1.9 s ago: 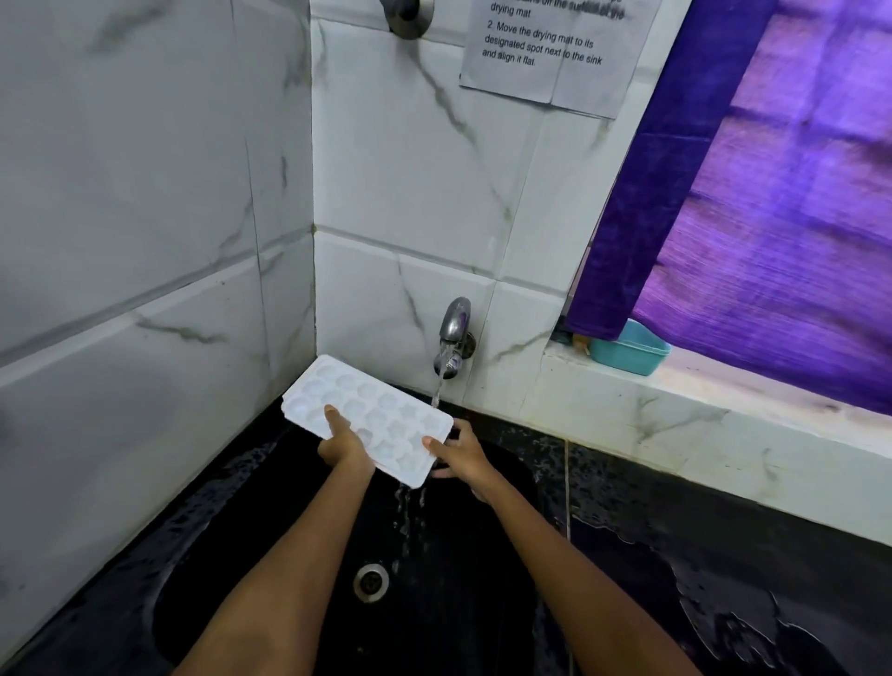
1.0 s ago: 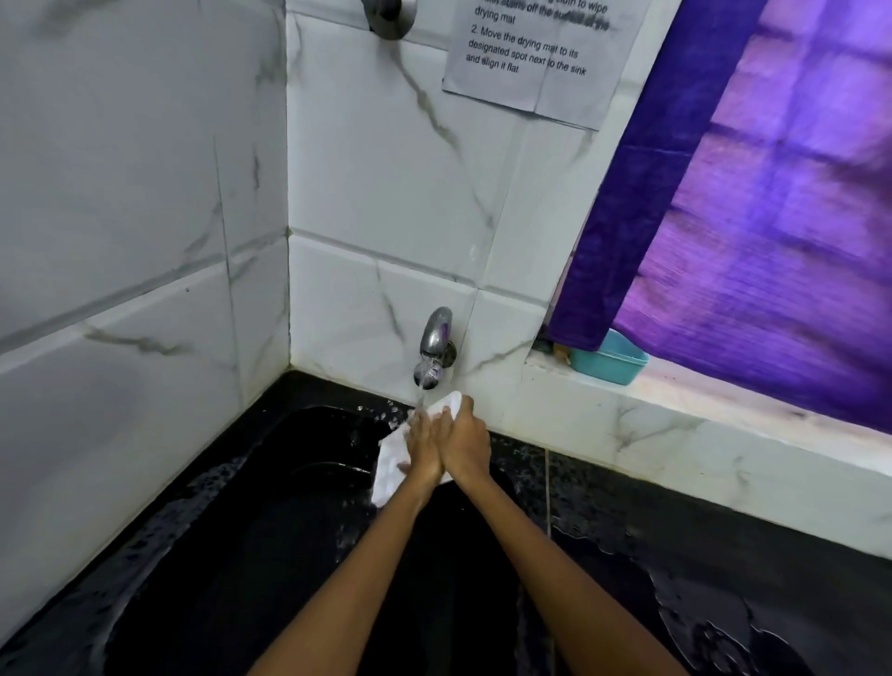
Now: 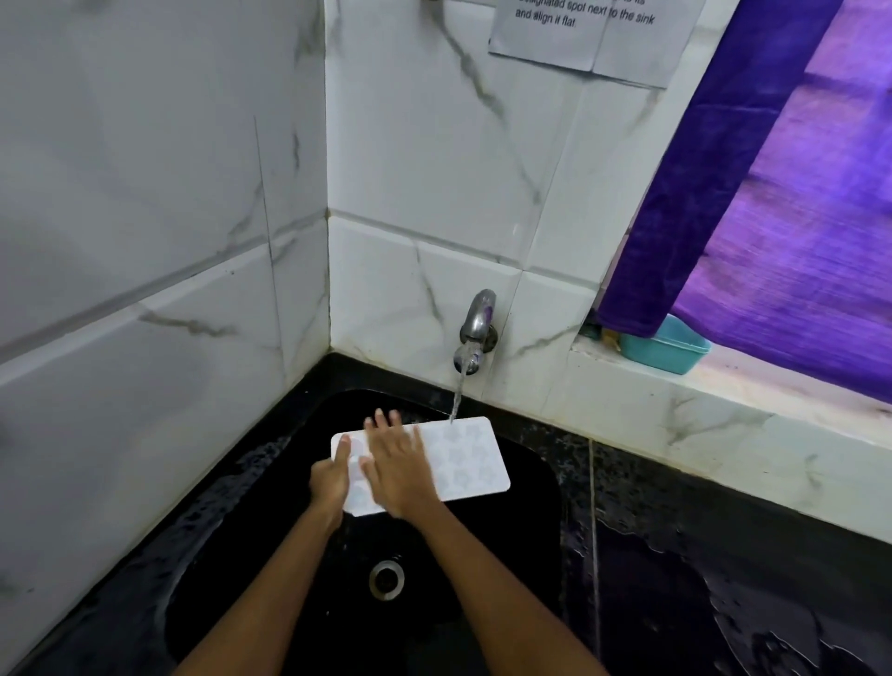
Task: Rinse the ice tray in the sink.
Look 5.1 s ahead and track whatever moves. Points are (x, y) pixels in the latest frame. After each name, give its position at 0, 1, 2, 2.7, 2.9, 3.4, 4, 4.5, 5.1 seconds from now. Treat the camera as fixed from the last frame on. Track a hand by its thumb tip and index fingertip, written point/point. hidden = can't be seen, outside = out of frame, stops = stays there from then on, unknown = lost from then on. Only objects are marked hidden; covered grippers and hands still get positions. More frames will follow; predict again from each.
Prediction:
white ice tray: (429, 463) (456, 435) (462, 438) (396, 449) (386, 448) (423, 469) (473, 441) (456, 434) (480, 462)
left hand: (348, 440)/(358, 467) (400, 453)/(404, 434) (389, 407)/(374, 434) (339, 409)/(335, 440) (316, 412)/(315, 443) (351, 442)/(356, 473) (381, 419)/(420, 444) (391, 470)/(395, 454) (422, 437)/(420, 453)
right hand: (367, 455)/(374, 418) (525, 425)/(524, 417) (506, 402)/(512, 388) (398, 431)/(401, 396) (424, 411)/(453, 393) (442, 418)/(487, 415) (515, 429)/(529, 409) (539, 411)/(524, 396) (547, 455)/(545, 442)

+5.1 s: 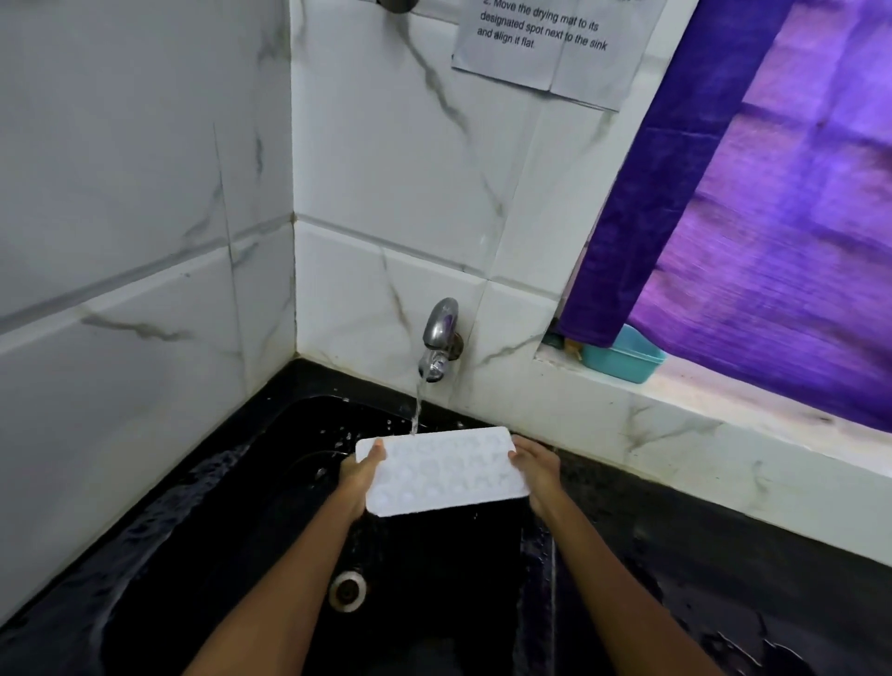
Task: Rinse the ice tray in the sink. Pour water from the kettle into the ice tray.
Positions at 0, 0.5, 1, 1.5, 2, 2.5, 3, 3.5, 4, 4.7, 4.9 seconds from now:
white ice tray: (443, 470) (362, 489) (401, 481) (381, 539) (434, 521) (421, 517) (402, 425) (424, 414) (416, 432) (514, 587) (602, 674)
left hand: (385, 445)/(384, 461) (347, 431)/(330, 451) (413, 443)/(393, 448) (397, 499)/(386, 460) (380, 495)/(371, 468) (339, 538)/(335, 526) (314, 448)/(311, 437) (325, 438)/(333, 424) (305, 460)/(315, 429) (420, 548)/(409, 546) (499, 620)/(486, 624)
right hand: (510, 462)/(508, 450) (404, 426)/(392, 425) (426, 363)/(435, 367) (413, 484)/(400, 461) (465, 497)/(470, 488) (495, 515)/(501, 480) (502, 430)/(493, 421) (532, 426)/(521, 411) (523, 441)/(512, 427) (606, 566)/(627, 612) (704, 657)/outside

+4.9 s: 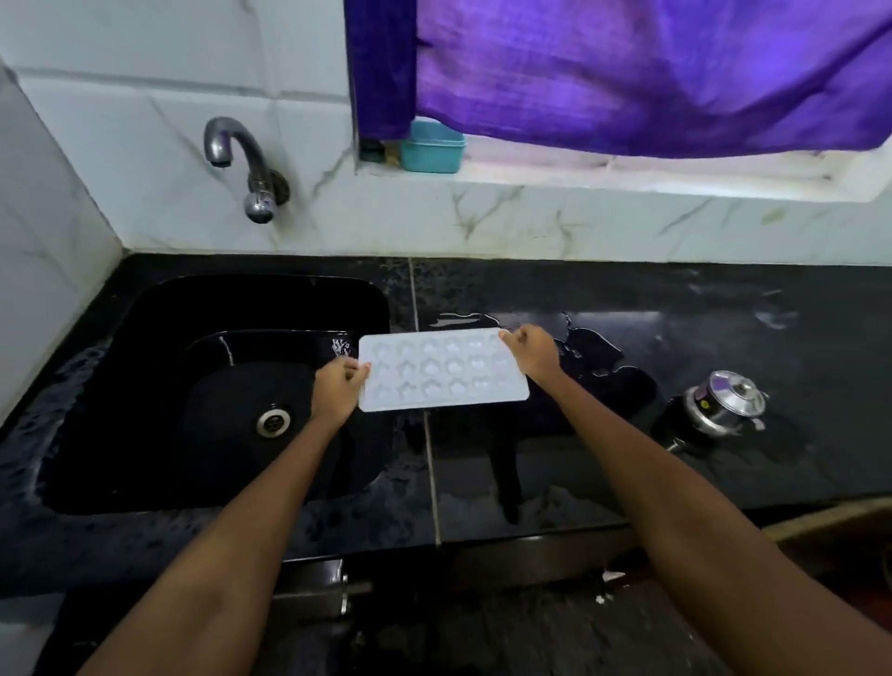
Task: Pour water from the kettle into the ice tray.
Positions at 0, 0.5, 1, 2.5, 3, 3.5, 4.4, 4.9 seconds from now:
white ice tray: (442, 369) (527, 429) (531, 437) stops
small steel kettle: (722, 406) (722, 406) (722, 406) (713, 422) (605, 389) (533, 372) (517, 369) (518, 370)
left hand: (364, 367)/(360, 376) (452, 426)/(446, 436) (462, 434)/(448, 438) (464, 436)/(455, 434) (464, 437)/(455, 431) (461, 438)/(436, 431) (458, 437)/(429, 434) (459, 439)/(436, 437)
right hand: (503, 334)/(522, 347) (583, 395)/(600, 402) (588, 404)/(599, 411) (743, 397)/(753, 418) (611, 346)/(635, 365) (524, 334)/(561, 347) (507, 331)/(541, 344) (511, 331)/(543, 344)

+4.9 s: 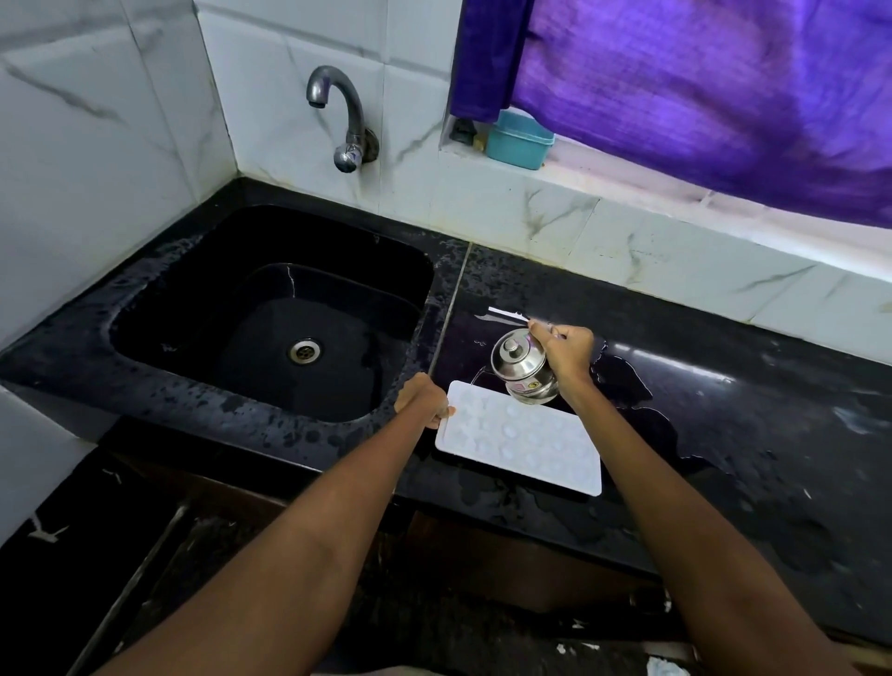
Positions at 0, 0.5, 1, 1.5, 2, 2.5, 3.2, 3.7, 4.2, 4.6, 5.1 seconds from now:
small steel kettle: (525, 367) (530, 366) (546, 364) (554, 377) (557, 378) (557, 378) (573, 383) (581, 396) (583, 393) (583, 391) (599, 390)
right hand: (529, 326)/(554, 345) (537, 325)/(561, 345) (555, 322)/(579, 345) (561, 338)/(581, 361) (564, 339)/(590, 362) (567, 339)/(588, 362) (586, 347)/(595, 370) (593, 359)/(614, 384) (597, 355)/(616, 380) (598, 355)/(613, 379) (620, 353)/(631, 374)

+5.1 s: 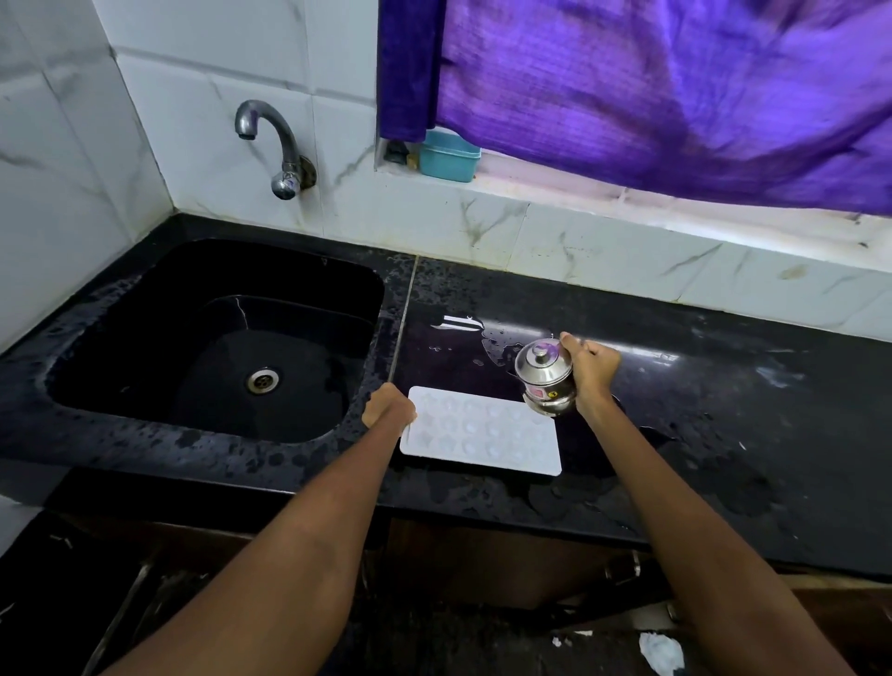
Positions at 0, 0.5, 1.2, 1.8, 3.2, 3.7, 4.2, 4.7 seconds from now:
small steel kettle: (545, 376) (550, 389) (552, 390) (563, 381) (579, 390) (591, 405) stops
right hand: (559, 340)/(570, 357) (559, 353)/(577, 374) (562, 354)/(576, 378) (580, 347)/(594, 368) (597, 359)/(610, 378) (608, 372)/(617, 393) (604, 375)/(616, 398) (612, 378)/(623, 402)

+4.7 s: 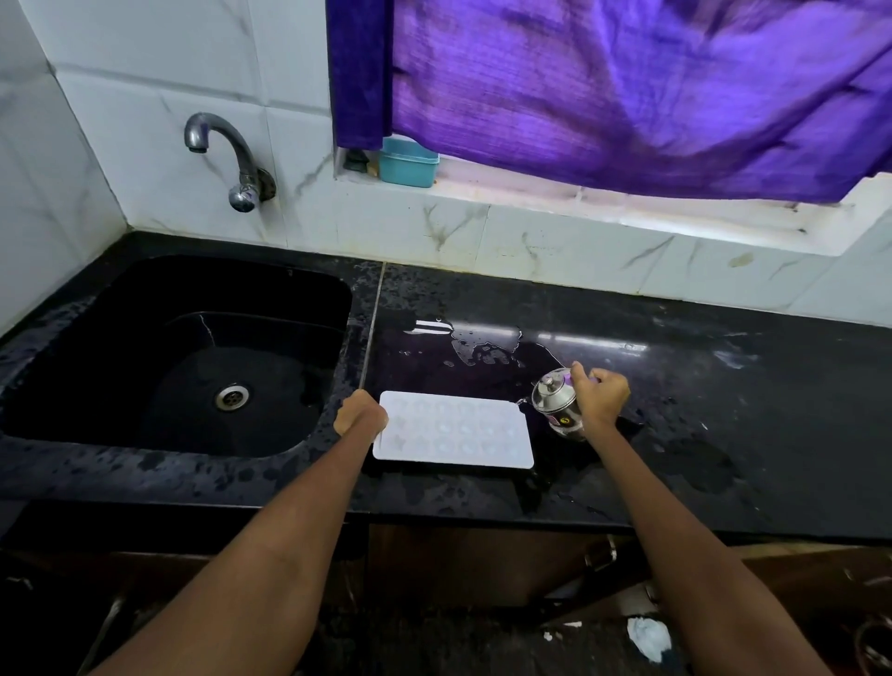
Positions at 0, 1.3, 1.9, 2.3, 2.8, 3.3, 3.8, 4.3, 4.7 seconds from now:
small steel kettle: (560, 401) (562, 422) (553, 403) (534, 410) (534, 408) (540, 409) (518, 404) stops
right hand: (576, 369)/(587, 391) (568, 388)/(591, 412) (571, 369)/(585, 392) (543, 373)/(557, 399) (541, 372)/(561, 396) (551, 373)/(571, 396) (524, 367)/(546, 390) stops

